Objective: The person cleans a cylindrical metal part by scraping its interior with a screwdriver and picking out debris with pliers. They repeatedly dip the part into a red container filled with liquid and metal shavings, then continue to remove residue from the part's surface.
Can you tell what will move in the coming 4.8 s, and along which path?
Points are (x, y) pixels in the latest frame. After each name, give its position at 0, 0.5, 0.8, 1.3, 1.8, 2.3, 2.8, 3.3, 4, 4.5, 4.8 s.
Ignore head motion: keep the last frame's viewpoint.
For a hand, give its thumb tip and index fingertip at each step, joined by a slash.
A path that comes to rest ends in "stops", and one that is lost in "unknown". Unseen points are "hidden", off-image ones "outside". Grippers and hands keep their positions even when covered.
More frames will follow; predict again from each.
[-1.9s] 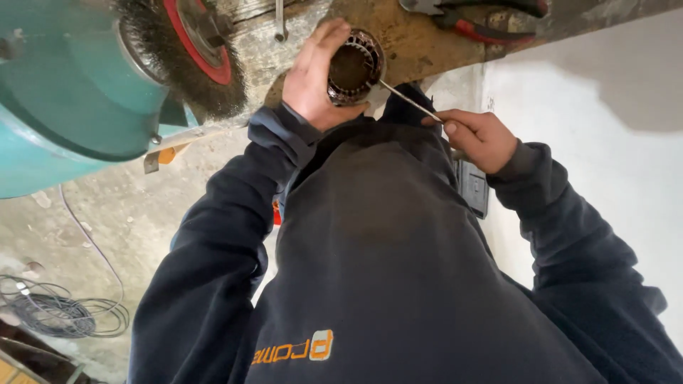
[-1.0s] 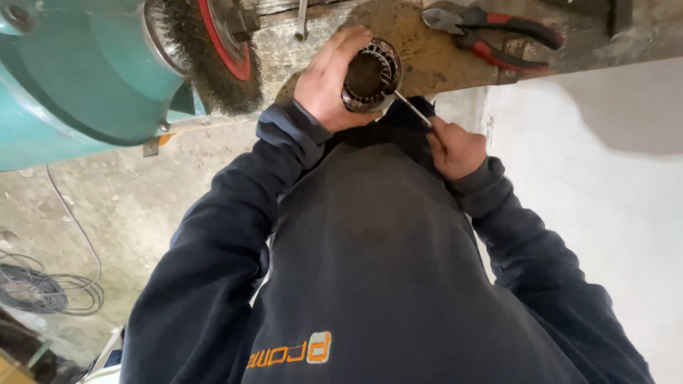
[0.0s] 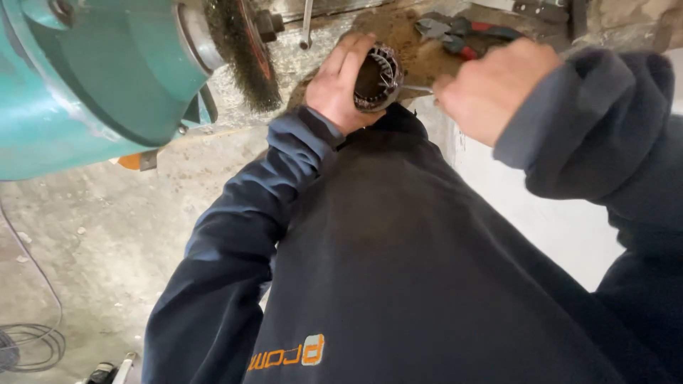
cylindrical metal motor stator: (376, 78) (384, 69) (387, 64) (391, 62) (395, 61) (407, 68) (402, 91) (409, 69) (413, 72) (407, 81) (412, 74)
red-handled screwdriver: (429, 89) (462, 66) (421, 38) (413, 27) (404, 14) outside outside outside outside outside outside
left hand: (384, 109)/(371, 35) (396, 109)/(377, 19) (398, 91)/(386, 21) (394, 92)/(384, 24) (417, 98)/(373, 11) (433, 93)/(374, 39) (427, 97)/(379, 43) (424, 96)/(389, 31) (438, 101)/(389, 35) (430, 88)/(385, 62) (424, 84)/(392, 55)
right hand: (452, 112)/(465, 93) (484, 71)/(491, 45) (441, 21)/outside (402, 43)/(402, 28) outside outside (376, 49)/(369, 46) outside outside (428, 122)/(421, 99) (420, 116)/(439, 96)

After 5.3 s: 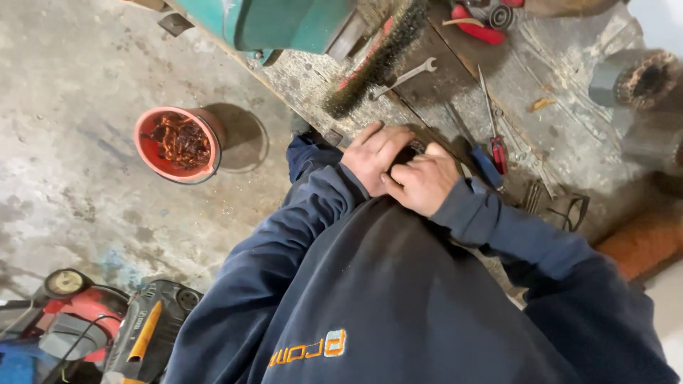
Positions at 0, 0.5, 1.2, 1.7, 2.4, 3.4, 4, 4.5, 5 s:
cylindrical metal motor stator: (407, 158) (406, 165) (395, 171) (415, 179) (416, 172) (423, 178) (419, 176) (411, 189) (423, 204)
red and black cutting pliers: hidden hidden (448, 196) (481, 206) (456, 244) (441, 196) (424, 206) (402, 217) (386, 226)
bent bundle of copper wire: hidden hidden hidden (410, 191) (407, 164) (415, 165) (451, 156) (458, 170) (445, 204)
left hand: (403, 176)/(410, 133) (407, 189)/(412, 135) (385, 194)/(414, 142) (417, 210)/(447, 155) (426, 175)/(435, 158) (436, 185)/(437, 164) (428, 195)/(434, 163) (431, 187)/(438, 165) (431, 196)/(434, 187)
right hand: (385, 177)/(406, 184) (444, 188)/(445, 195) (437, 218)/(466, 183) (444, 227)/(445, 216) (435, 246)/(450, 223) (448, 195)/(462, 172) (425, 219)/(427, 204) (397, 238)/(404, 218) (369, 240)/(384, 223)

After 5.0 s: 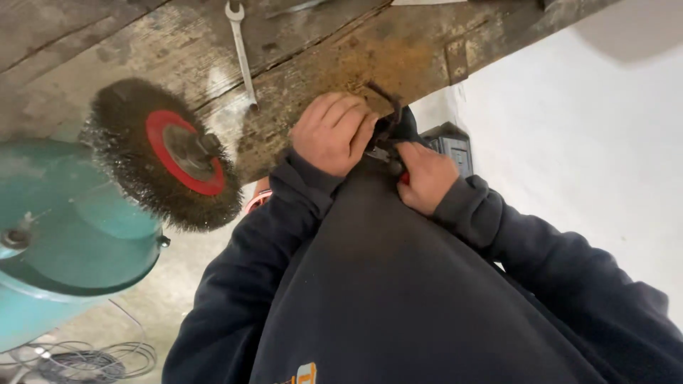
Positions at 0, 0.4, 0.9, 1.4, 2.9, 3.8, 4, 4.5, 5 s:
cylindrical metal motor stator: (374, 133) (372, 144) (370, 145) (347, 128) (347, 131) (354, 124) (355, 128) (355, 126) (359, 124)
red and black cutting pliers: (395, 162) (395, 168) (402, 158) (446, 177) (399, 135) (395, 148) (398, 157) (389, 147) (389, 150)
bent bundle of copper wire: (393, 103) (394, 108) (387, 104) (360, 75) (343, 90) (376, 89) (369, 95) (375, 85) (375, 87)
left hand: (370, 118)/(363, 109) (379, 127)/(371, 117) (368, 129)/(365, 119) (335, 94)/(335, 91) (364, 107)/(354, 108) (349, 85)/(345, 87) (351, 89)/(348, 96) (348, 83)/(344, 92) (350, 85)/(349, 83)
right hand: (402, 183)/(398, 156) (404, 187)/(394, 157) (412, 177)/(390, 149) (429, 191)/(416, 170) (410, 154)/(413, 109) (408, 176)/(404, 157) (416, 180)/(395, 169) (403, 168)/(402, 119) (398, 171)/(404, 133)

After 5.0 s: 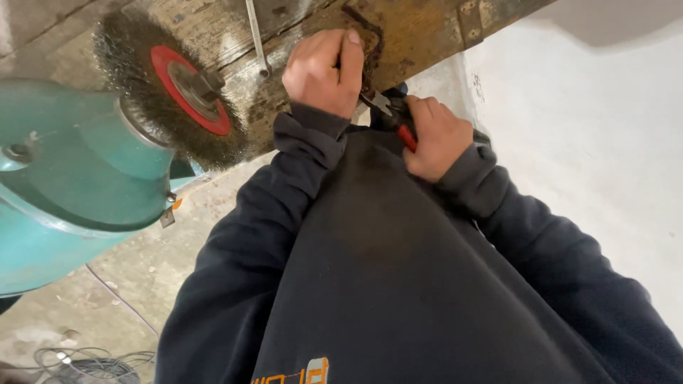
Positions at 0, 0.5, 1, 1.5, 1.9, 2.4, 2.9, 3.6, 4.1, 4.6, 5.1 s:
cylindrical metal motor stator: (361, 77) (355, 83) (345, 78) (348, 81) (349, 78) (355, 85) (287, 101) stops
red and black cutting pliers: (396, 116) (382, 128) (386, 113) (382, 117) (389, 110) (394, 114) (442, 127) outside (481, 31) (413, 95) (395, 131)
bent bundle of copper wire: (375, 36) (361, 48) (359, 41) (355, 38) (349, 43) (364, 41) (374, 64) (344, 70) (321, 153) (337, 193) (350, 214)
left hand: (349, 34)/(348, 36) (334, 35)/(338, 38) (331, 26)/(329, 41) (330, 26)/(331, 35) (334, 28)/(334, 35) (335, 31)/(338, 33) (355, 62)/(339, 15) (342, 86)/(327, 78) (322, 175)/(315, 176) (328, 200)/(338, 200) (350, 208)/(354, 206)
right hand: (406, 139)/(409, 96) (391, 165)/(372, 137) (408, 132)/(405, 82) (395, 161)/(369, 125) (405, 134)/(405, 81) (391, 148)/(380, 106) (445, 148)/(413, 114) (515, 10)/outside (461, 94)/(433, 97) (430, 111)/(407, 113) (445, 154)/(365, 134)

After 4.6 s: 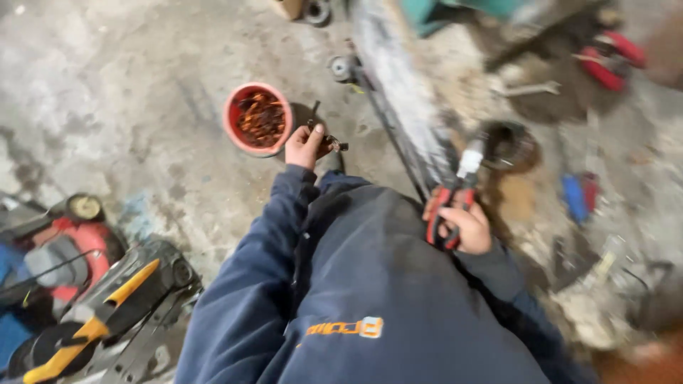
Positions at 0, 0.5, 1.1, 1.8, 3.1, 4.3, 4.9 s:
cylindrical metal motor stator: (504, 146) (504, 146) (504, 146) (504, 146) (522, 109) (501, 93) (512, 89)
red-handled screwdriver: (588, 176) (588, 176) (588, 176) (588, 176) (588, 176) (596, 129) (537, 184)
red and black cutting pliers: (457, 197) (456, 196) (454, 211) (475, 206) (533, 158) (514, 163) (514, 163)
bent bundle of copper wire: (323, 137) (269, 145) hidden hidden hidden hidden hidden
left hand: (315, 129)/(315, 139) (278, 145)/(279, 147) (338, 146)/(336, 143) (400, 87)/(411, 54) (431, 131)/(492, 81) (445, 131)/(471, 65) (460, 120)/(485, 59)
right hand: (448, 212)/(437, 194) (447, 234)/(459, 176) (430, 241)/(431, 224) (430, 219)/(449, 190) (490, 168)/(534, 157) (563, 146)/(576, 150) (516, 205)/(526, 191)

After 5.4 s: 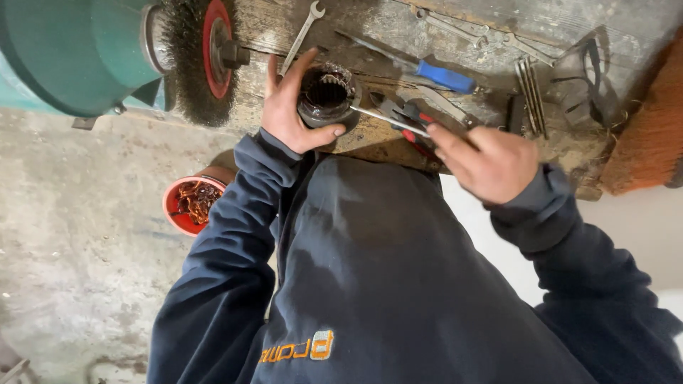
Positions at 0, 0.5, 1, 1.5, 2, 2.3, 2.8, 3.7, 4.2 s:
cylindrical metal motor stator: (328, 96) (331, 102) (329, 101) (329, 107) (332, 109) (331, 108) (340, 98) (322, 113) (315, 113)
red-handled screwdriver: (420, 131) (408, 154) (405, 150) (397, 162) (389, 162) (388, 160) (382, 157) (364, 160) (362, 166)
left hand: (343, 131)/(307, 49) (337, 139)/(317, 55) (334, 136)/(314, 53) (333, 141)/(316, 56) (339, 143)/(318, 59) (337, 145)/(317, 62) (345, 128)/(336, 54) (309, 145)/(331, 67) (314, 141)/(319, 69)
right hand: (439, 152)/(433, 131) (424, 172)/(416, 151) (423, 172)/(407, 151) (406, 179)/(398, 159) (401, 179)/(394, 162) (399, 175)/(388, 163) (385, 181)/(372, 164) (359, 190)/(354, 150) (354, 204)/(355, 166)

